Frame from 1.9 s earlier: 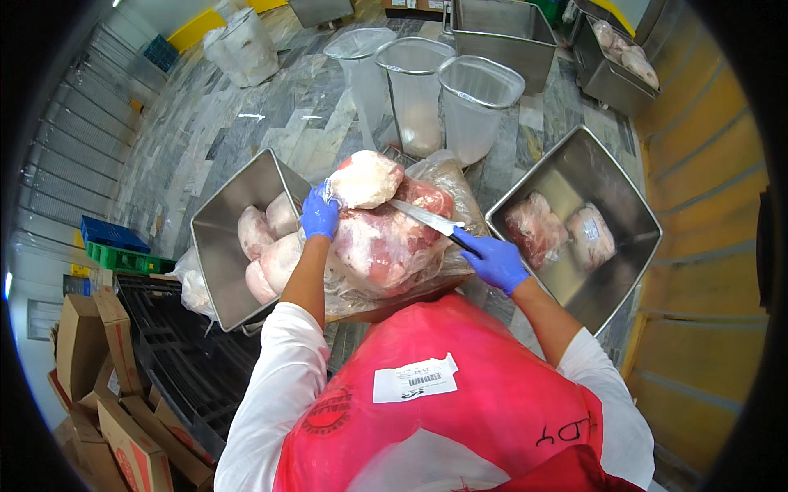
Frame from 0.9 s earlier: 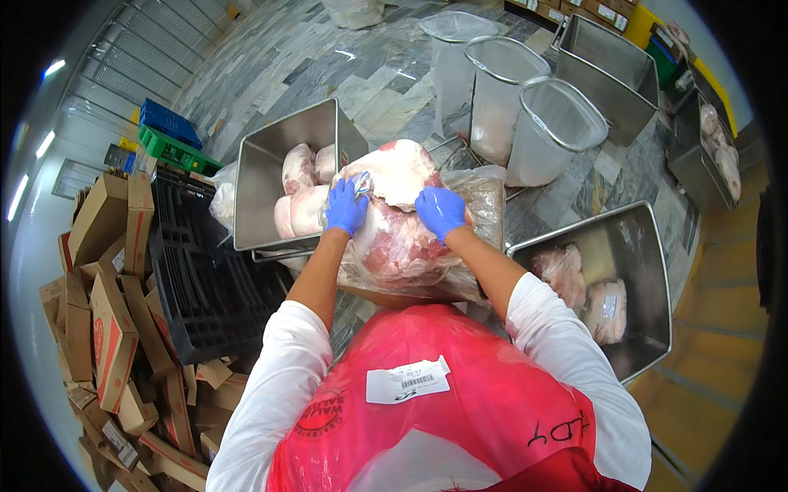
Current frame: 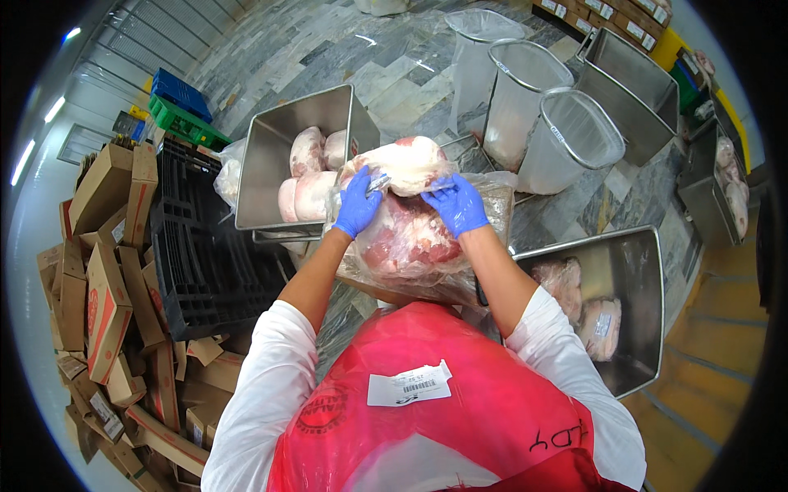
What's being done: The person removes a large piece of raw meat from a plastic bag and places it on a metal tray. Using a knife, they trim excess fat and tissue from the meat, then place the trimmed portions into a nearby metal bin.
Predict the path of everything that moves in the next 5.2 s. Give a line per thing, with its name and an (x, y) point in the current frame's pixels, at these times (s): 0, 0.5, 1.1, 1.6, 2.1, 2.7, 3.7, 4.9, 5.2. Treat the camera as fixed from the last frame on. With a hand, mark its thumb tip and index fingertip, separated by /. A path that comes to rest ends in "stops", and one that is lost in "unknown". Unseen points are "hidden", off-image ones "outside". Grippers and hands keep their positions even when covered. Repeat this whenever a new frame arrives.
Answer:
clear plastic meat bag: (404, 244) (402, 244) (402, 244) (404, 242) (403, 245) (400, 249) (399, 245) (380, 242) (383, 243)
small crumpled white label: (378, 183) hidden hidden hidden hidden (385, 181) (376, 185) (376, 210) (361, 208)
left hand: (379, 191)/(374, 172) (400, 184)/(389, 171) (407, 196)/(377, 168) (410, 195)/(383, 169) (408, 192)/(384, 171) (396, 189)/(381, 170) (387, 193)/(378, 172) (375, 207)/(380, 206) (365, 204)/(365, 192)
right hand: (454, 176)/(448, 180) (446, 170)/(440, 180) (437, 176)/(438, 189) (442, 181)/(443, 185) (431, 199)/(433, 195) (412, 209)/(414, 205) (404, 193)/(393, 193) (406, 212)/(405, 195) (398, 205)/(399, 198)

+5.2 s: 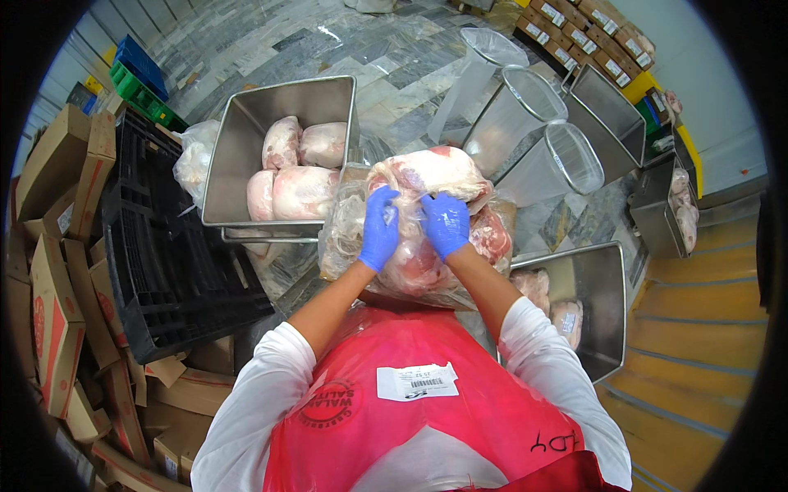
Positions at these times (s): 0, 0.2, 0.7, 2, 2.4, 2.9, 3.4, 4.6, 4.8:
clear plastic meat bag: (410, 252) (406, 251) (405, 251) (406, 253) (408, 251) (404, 252) (409, 245) (393, 250) (386, 254)
small crumpled white label: (389, 214) (377, 195) (384, 196) (400, 204) (398, 207) (393, 218) (398, 216) hidden hidden
left hand: (394, 210)/(395, 197) (383, 196)/(373, 182) (393, 200)/(380, 180) (405, 208)/(399, 187) (396, 208)/(404, 201) (389, 218)/(398, 210) (403, 220)/(400, 210) (366, 177)/(376, 185) (353, 209)/(361, 211)
right hand: (426, 213)/(426, 206) (412, 205)/(409, 198) (419, 174)/(420, 173) (427, 195)/(428, 200) (439, 211)/(437, 199) (426, 192)/(431, 180) (467, 134)/(473, 136) (482, 257)/(490, 253) (490, 241)/(496, 238)

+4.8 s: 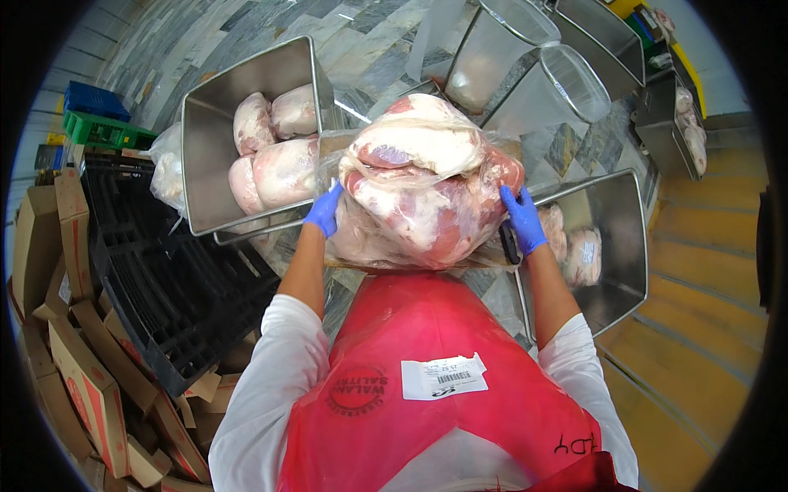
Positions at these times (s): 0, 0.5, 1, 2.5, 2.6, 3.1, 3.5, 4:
large piece of raw meat: (427, 180) (430, 178) (430, 178) (433, 175) (435, 174) (441, 159) (448, 176) (448, 177)
clear plastic meat bag: (388, 221) (394, 227) (394, 222) (425, 194) (430, 189) (357, 202) (340, 242) (365, 238)
left hand: (342, 180)/(351, 179) (370, 208)/(369, 206) (359, 197)/(368, 195) (403, 98)/(403, 112) (416, 92)/(424, 100) (284, 165)/(291, 165) (265, 258)/(264, 254) (391, 198)/(385, 190)
right hand: (500, 190)/(506, 182) (497, 179)/(519, 157) (510, 167)/(508, 167) (458, 188)/(468, 154) (453, 181)/(465, 144) (467, 135)/(482, 99) (491, 152)/(501, 147) (514, 167)/(508, 172)

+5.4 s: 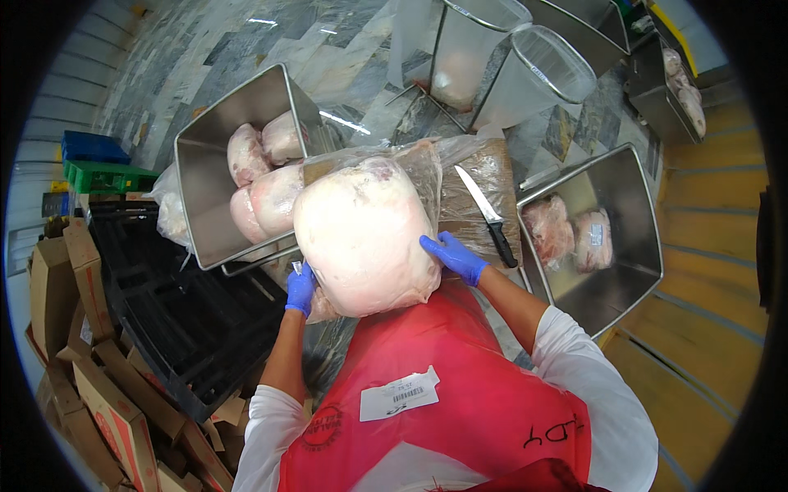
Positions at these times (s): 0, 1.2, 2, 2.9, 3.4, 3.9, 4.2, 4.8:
large piece of raw meat: (366, 235) (372, 238) (376, 241) (445, 194) (443, 201) (443, 210) (461, 206) (466, 211)
clear plastic meat bag: (320, 301) (325, 302) (324, 315) (365, 200) (367, 212) (371, 242) (386, 241) (408, 258)
small crumpled white label: (297, 267) (310, 261) (311, 268) (429, 203) (439, 219) (398, 267) (418, 259) (464, 287)
left hand: (309, 260)/(317, 262) (318, 260)/(326, 260) (323, 269)/(331, 273) (430, 199)/(428, 188) (433, 224)/(438, 200) (421, 271)/(404, 254) (441, 272)/(428, 240) (470, 292)/(470, 274)
right hand: (421, 240)/(432, 239) (448, 251)/(461, 227) (448, 211)/(425, 221) (485, 202)/(455, 199) (442, 167)/(419, 136) (439, 155)/(424, 148) (486, 159)/(473, 148) (525, 201)/(538, 179)

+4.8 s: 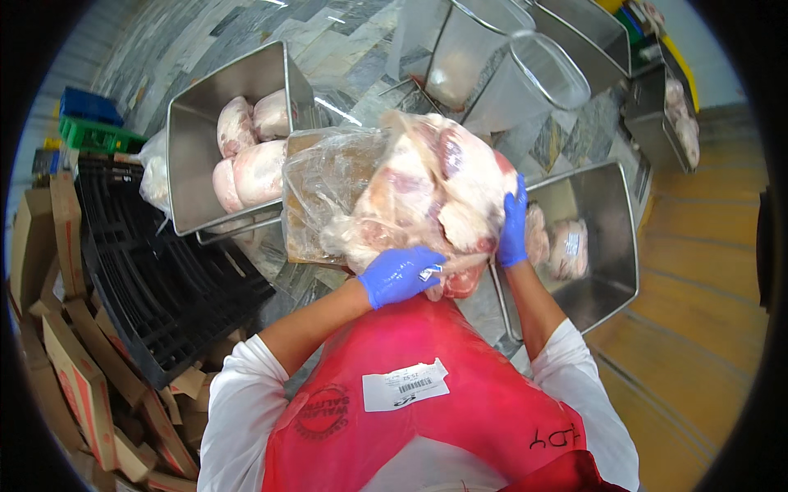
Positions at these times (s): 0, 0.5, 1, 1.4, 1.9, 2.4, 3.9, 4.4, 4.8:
black-handled knife: (478, 236) (478, 236) (478, 236) (478, 236) (478, 236) (474, 229) (431, 250) (400, 227) (380, 200)
large piece of raw meat: (441, 197) (405, 186) (416, 185) stops
clear plastic meat bag: (376, 235) (363, 238) (378, 236) (397, 238) (388, 232) (386, 231) (384, 237) (375, 235) (367, 237)
small crumpled white label: (430, 272) (390, 270) (394, 253) (378, 246) (362, 203) (348, 164) (378, 165) (387, 165) (395, 178)
left hand: (435, 277)/(437, 259) (407, 271)/(405, 241) (403, 263)/(409, 227) (393, 259)/(380, 240) (393, 166)/(364, 145) (372, 171)/(348, 157) (383, 164)/(382, 169) (390, 167)/(389, 171) (398, 180)/(393, 183)
right hand: (501, 194)/(518, 176) (414, 209)/(419, 192) (425, 254)/(427, 250) (434, 273)/(427, 256) (417, 262)/(421, 256) (471, 256)/(485, 240) (447, 281)/(447, 249) (424, 282)/(421, 241) (400, 253)/(399, 216)

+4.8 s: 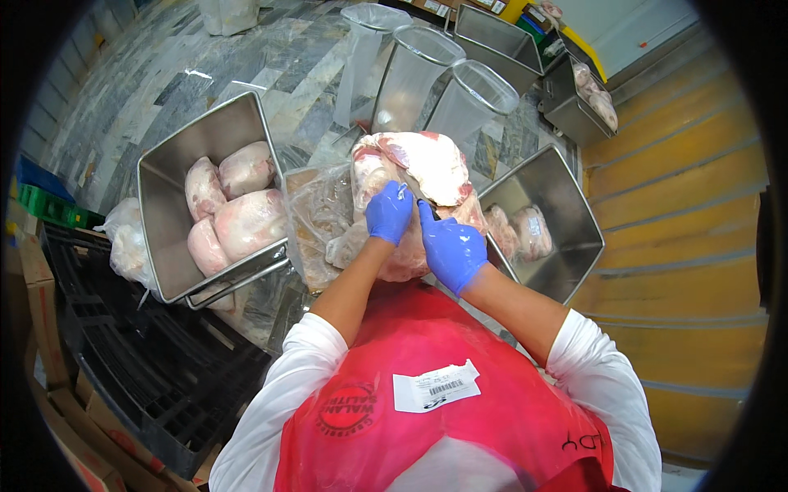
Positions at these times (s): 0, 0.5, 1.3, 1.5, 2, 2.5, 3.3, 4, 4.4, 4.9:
black-handled knife: (417, 194) (432, 137) (463, 214) (450, 207) (417, 179) (444, 167) (493, 238) (465, 196) (476, 189) (473, 229)
clear plastic meat bag: (388, 250) (411, 244) (398, 238) (395, 239) (392, 250) (411, 239) (397, 239) (411, 241) (409, 240) (405, 240)
small crumpled white label: (403, 191) (413, 211) (395, 170) (387, 176) (392, 188) (398, 201) (400, 187) (413, 210) (410, 203) (411, 203)
left hand: (406, 191)/(400, 196) (411, 207)/(404, 206) (400, 180)/(384, 174) (396, 181)/(386, 185) (408, 194)/(399, 197) (403, 199)/(396, 195) (411, 195)/(392, 195) (415, 208)/(405, 212) (413, 201)/(404, 207) (414, 200)/(404, 206)
right hand: (442, 236)/(432, 207) (450, 117)/(455, 119) (489, 244)/(480, 217) (477, 242)/(467, 214) (434, 200)/(431, 192) (476, 170)/(470, 161) (515, 274)/(514, 253) (481, 200)/(486, 195) (495, 190)/(498, 187) (496, 261)/(494, 242)

